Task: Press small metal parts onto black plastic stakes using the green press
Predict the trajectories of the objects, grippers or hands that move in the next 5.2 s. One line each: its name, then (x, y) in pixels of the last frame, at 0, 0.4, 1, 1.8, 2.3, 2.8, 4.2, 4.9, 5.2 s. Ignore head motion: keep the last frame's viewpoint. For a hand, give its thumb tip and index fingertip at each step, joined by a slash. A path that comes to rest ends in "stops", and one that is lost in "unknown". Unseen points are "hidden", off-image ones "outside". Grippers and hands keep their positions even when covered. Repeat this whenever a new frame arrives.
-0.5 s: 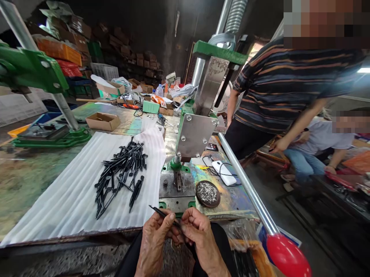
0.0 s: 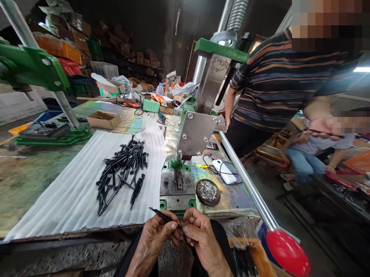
black plastic stake: (166, 218) (166, 217) (169, 209) (173, 170) (174, 169) (175, 170) (184, 171) stops
steel press lever with red knob: (250, 187) (250, 187) (250, 187) (250, 187) (250, 187) (250, 187) hidden (197, 169) (195, 166)
left hand: (180, 221)/(178, 222) (178, 218)/(179, 219) (174, 210)/(176, 211) (176, 175)/(177, 176) (177, 174)/(177, 176) (178, 175)/(178, 176) (181, 176)/(182, 175) stops
right hand: (182, 226)/(185, 223) (179, 218)/(182, 218) (178, 209)/(179, 209) (217, 242)/(215, 239) (219, 239)/(215, 237) (219, 238)/(215, 236) unknown

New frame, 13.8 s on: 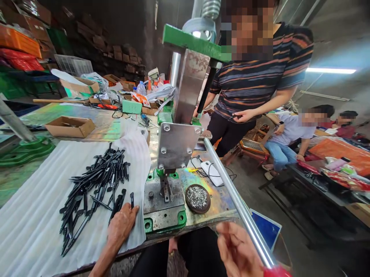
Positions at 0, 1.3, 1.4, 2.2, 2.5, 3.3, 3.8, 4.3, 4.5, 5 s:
right hand: (237, 225)/(216, 232) (202, 236)/(200, 232) (202, 236)/(200, 232) (202, 233)/(199, 234) (203, 233)/(199, 234) (202, 234)/(200, 235) (202, 235)/(200, 236) (202, 237)/(201, 237) (202, 238)/(201, 238) (202, 238)/(201, 241)

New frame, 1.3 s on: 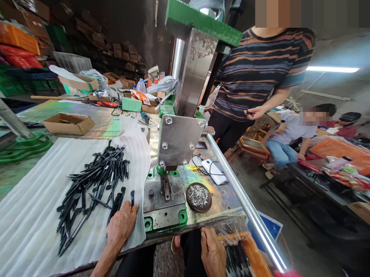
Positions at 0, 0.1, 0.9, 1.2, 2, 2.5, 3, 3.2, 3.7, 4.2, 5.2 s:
right hand: (204, 234)/(201, 231) (204, 234)/(201, 231) (203, 232)/(200, 233) (205, 232)/(201, 233) (203, 233)/(201, 234) (203, 234)/(202, 235) (203, 236)/(203, 236) (203, 237)/(203, 236) (204, 237)/(202, 239) (208, 226)/(206, 233) (204, 204)/(204, 204)

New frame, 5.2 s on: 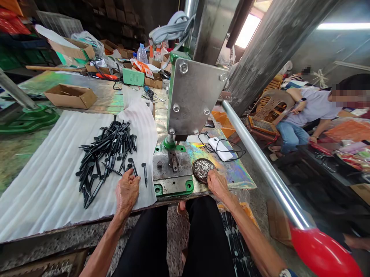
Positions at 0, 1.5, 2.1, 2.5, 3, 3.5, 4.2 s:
black plastic stake: (134, 167) (128, 170) (148, 180) (150, 186) (154, 188) (155, 189) (153, 179)
left hand: (139, 175)/(134, 170) (145, 177)/(137, 171) (162, 180)/(156, 180) (164, 183)/(159, 184) (166, 185)/(163, 186) (167, 185)/(163, 188) (168, 178)/(166, 178)
right hand: (209, 176)/(208, 176) (206, 169)/(210, 175) (191, 176)/(195, 179) (173, 184)/(176, 189) (173, 185)/(176, 190) (173, 185)/(174, 190) (170, 179)/(173, 185)

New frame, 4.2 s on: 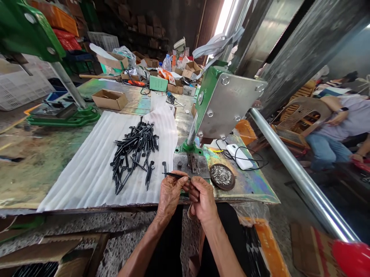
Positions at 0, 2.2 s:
black plastic stake: (176, 175) (197, 154)
left hand: (191, 176)/(189, 176) (194, 160)/(195, 158)

